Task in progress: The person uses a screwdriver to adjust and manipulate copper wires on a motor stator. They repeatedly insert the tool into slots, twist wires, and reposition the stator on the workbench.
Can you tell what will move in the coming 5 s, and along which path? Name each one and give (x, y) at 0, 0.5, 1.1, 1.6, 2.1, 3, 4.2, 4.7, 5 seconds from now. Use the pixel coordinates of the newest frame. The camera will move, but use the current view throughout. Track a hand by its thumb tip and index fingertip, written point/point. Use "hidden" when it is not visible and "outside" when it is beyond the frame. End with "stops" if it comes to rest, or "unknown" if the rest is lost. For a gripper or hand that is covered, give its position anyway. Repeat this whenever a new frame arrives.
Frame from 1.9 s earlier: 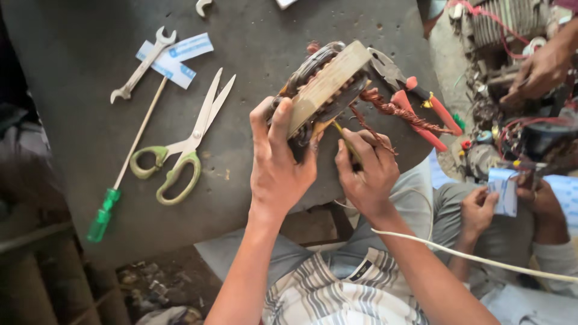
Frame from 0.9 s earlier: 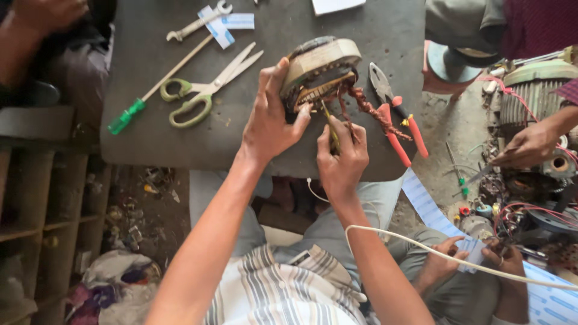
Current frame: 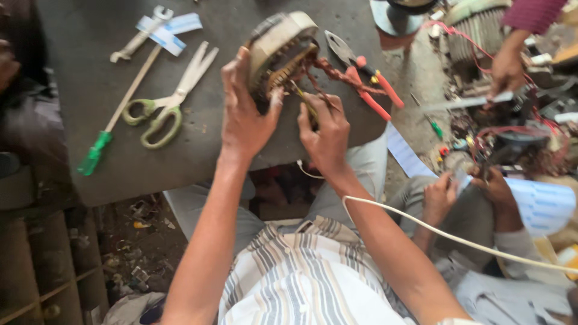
motor stator with copper wires: (282, 52) (281, 57) (275, 61) (274, 60) (272, 60) (285, 51) stops
left hand: (278, 90)/(240, 47) (280, 93)/(239, 54) (279, 93)/(237, 58) (279, 94)/(237, 59) (275, 98)/(235, 61) (282, 91)/(246, 45) (281, 90)/(246, 43) (280, 92)/(247, 45) (277, 90)/(249, 54)
right hand: (303, 107)/(307, 94) (304, 108)/(308, 95) (304, 110)/(309, 95) (304, 110)/(309, 95) (304, 110)/(309, 95) (304, 103)/(306, 88) (303, 102)/(302, 86) (298, 103)/(297, 88) (295, 118)/(296, 87)

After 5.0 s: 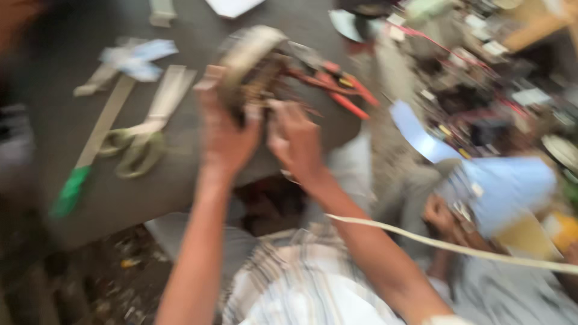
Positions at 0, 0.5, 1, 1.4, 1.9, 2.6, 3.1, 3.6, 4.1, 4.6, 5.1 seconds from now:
motor stator with copper wires: (253, 68) (230, 67) (252, 68) stops
small yellow screwdriver: (279, 112) (282, 112) (285, 112) (286, 115) (278, 116) (281, 115) (281, 115) (280, 114) (284, 112) (276, 108) (273, 93)
left hand: (253, 106)/(219, 74) (235, 121)/(186, 91) (252, 107)/(212, 66) stops
right hand: (274, 130)/(270, 100) (273, 116)/(275, 95) (274, 105)/(273, 93) (276, 110)/(274, 97) (270, 107)/(269, 95) (273, 111)/(272, 96) (274, 111)/(271, 97) (271, 106)/(269, 93) (273, 104)/(272, 93) (268, 105)/(269, 83) (266, 93)/(272, 84)

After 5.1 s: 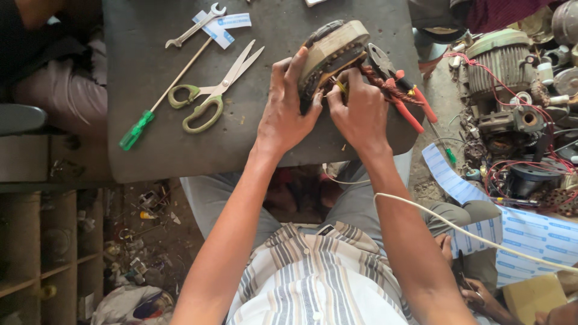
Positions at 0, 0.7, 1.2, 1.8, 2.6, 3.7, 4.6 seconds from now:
small yellow screwdriver: (340, 88) (336, 95) (363, 110) (386, 102) (379, 125) (388, 127) (372, 134)
left hand: (318, 96)/(299, 47) (316, 95)/(297, 47) (318, 96)/(297, 46) (316, 101)/(303, 66) (352, 98)/(357, 84) (359, 95)/(357, 84) (359, 96)/(358, 90)
right hand: (334, 86)/(342, 78) (330, 95)/(333, 82) (355, 103)/(359, 95) (370, 93)/(375, 85) (363, 113)/(368, 105) (363, 115)/(362, 112) (369, 109)/(364, 119)

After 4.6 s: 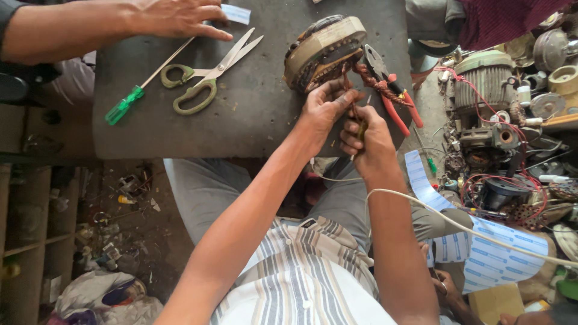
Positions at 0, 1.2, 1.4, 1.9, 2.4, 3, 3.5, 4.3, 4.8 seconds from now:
small yellow screwdriver: (361, 131) (345, 114) (325, 89) (354, 101) (384, 113) (355, 139) (384, 122) (371, 117) (373, 121)
left hand: (352, 94)/(351, 87) (292, 86)/(292, 72) (280, 76)/(277, 57) (287, 84)/(283, 66) (348, 104)/(354, 86) (353, 93)/(341, 85) (351, 99)/(351, 86) (355, 106)/(347, 86) (382, 194)/(428, 160)
right hand: (360, 107)/(355, 116) (333, 100)/(339, 86) (320, 86)/(330, 66) (351, 94)/(353, 84) (368, 104)/(370, 106) (345, 122)/(350, 112) (365, 111)/(366, 108) (362, 111)/(356, 116) (358, 113)/(356, 119)

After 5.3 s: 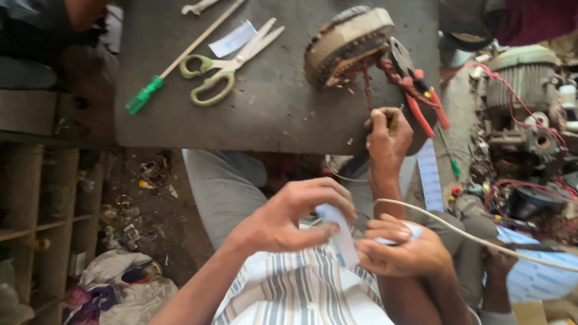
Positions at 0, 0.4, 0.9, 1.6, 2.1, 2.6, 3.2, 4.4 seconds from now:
small yellow screwdriver: (394, 123) (395, 122) (392, 121) (391, 124) (390, 124) (397, 124) (355, 114) (354, 100)
blue and white paper strip: (339, 235) (282, 129) outside (163, 4) (173, 7) (184, 11) stops
left hand: (330, 230)/(347, 216) (253, 109)/(254, 94) outside (175, 18)/outside (171, 10)/outside outside (334, 80)/(335, 27) (335, 82)/(334, 38)
right hand: (377, 111)/(373, 115) (375, 112)/(373, 117) (373, 109)/(370, 116) (373, 110)/(372, 116) (374, 110)/(372, 116) (381, 109)/(378, 114) (350, 118)/(353, 92) (352, 104)/(355, 80)

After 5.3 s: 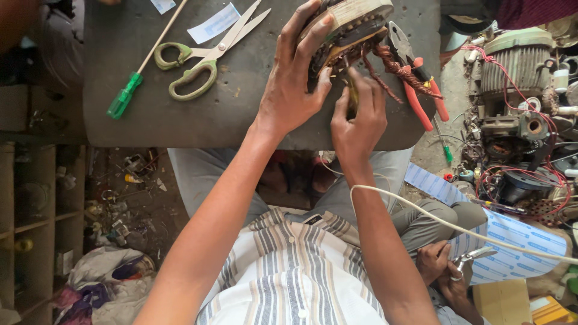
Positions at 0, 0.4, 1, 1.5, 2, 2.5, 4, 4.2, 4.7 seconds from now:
motor stator with copper wires: (352, 32) (353, 30) (349, 28) (350, 27) (348, 27) (343, 23) (341, 29) stops
small yellow screwdriver: (351, 92) (349, 92) (349, 91) (349, 90) (349, 76) (386, 89) (388, 111) (394, 106) (382, 113)
left hand: (328, 71)/(324, 22) (327, 70)/(325, 23) (327, 68)/(325, 20) (326, 68)/(327, 14) (327, 69)/(327, 15) (329, 83)/(330, 45) (371, 72)/(378, 72) (373, 67)/(384, 70) (376, 67)/(383, 68)
right hand: (346, 93)/(353, 69) (345, 95)/(351, 72) (346, 84)/(353, 62) (342, 86)/(354, 60) (340, 73)/(352, 59) (377, 77)/(388, 74) (373, 97)/(369, 97) (382, 95)/(377, 93) (374, 93)/(378, 92)

